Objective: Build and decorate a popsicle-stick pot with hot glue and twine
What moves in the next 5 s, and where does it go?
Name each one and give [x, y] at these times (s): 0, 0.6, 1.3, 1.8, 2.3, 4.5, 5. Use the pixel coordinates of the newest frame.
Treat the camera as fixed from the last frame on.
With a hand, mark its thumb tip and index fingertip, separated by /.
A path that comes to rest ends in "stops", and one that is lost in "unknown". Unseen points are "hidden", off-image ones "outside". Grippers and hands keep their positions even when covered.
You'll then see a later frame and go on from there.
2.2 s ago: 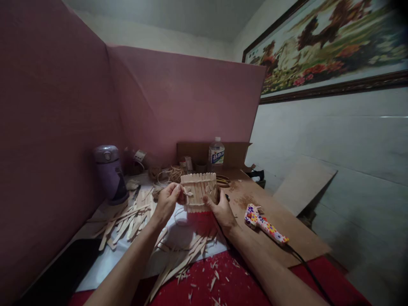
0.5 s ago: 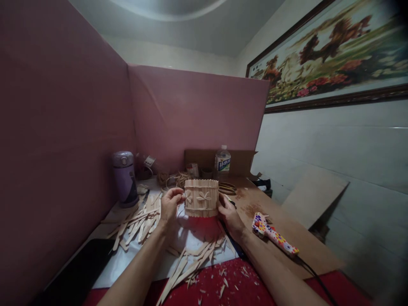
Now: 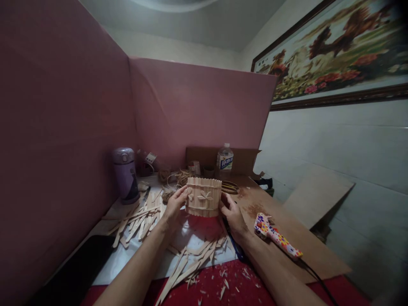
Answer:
popsicle-stick pot with red interior: [204, 197] [203, 195] [203, 193] [200, 191] [200, 192] [196, 194] [195, 197]
left hand: [191, 191]/[191, 186] [192, 189]/[191, 185] [206, 198]/[194, 181] [196, 192]/[190, 181] [189, 186]/[194, 181] unknown
right hand: [218, 198]/[215, 190] [217, 197]/[214, 190] [216, 198]/[214, 191] [210, 204]/[216, 189] [210, 205]/[216, 189] [205, 211]/[211, 192] [210, 208]/[209, 196]

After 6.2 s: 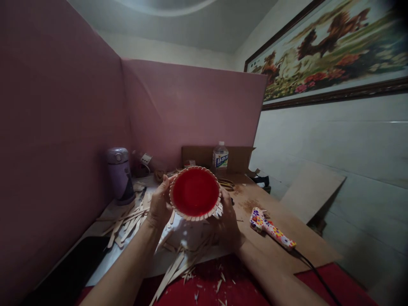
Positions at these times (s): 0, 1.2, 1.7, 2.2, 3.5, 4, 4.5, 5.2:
right hand: [206, 213]/[217, 185] [212, 206]/[215, 181] [212, 203]/[219, 181] [204, 211]/[225, 178] [211, 215]/[220, 179] [208, 219]/[216, 181] [214, 207]/[227, 177] unknown

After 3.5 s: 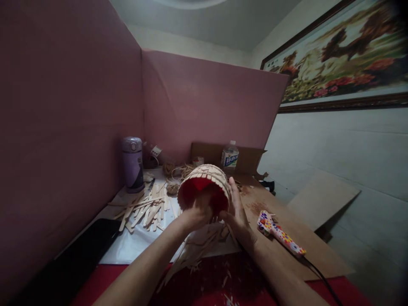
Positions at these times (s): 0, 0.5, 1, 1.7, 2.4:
popsicle-stick pot with red interior: [204, 190] [201, 194] [212, 185] hidden hidden
left hand: [212, 202]/[222, 198] [210, 210]/[212, 205] [207, 204]/[215, 209] [220, 197]/[226, 196] [216, 198]/[221, 206]

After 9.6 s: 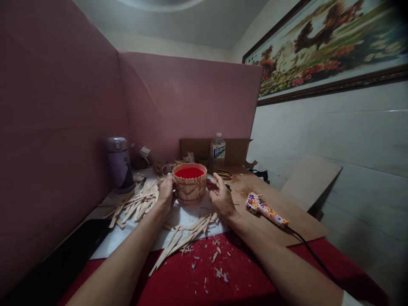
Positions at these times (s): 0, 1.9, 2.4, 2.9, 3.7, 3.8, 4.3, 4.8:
right hand: [210, 191]/[210, 173] [201, 192]/[202, 178] [200, 190]/[208, 172] [200, 186]/[205, 172] stops

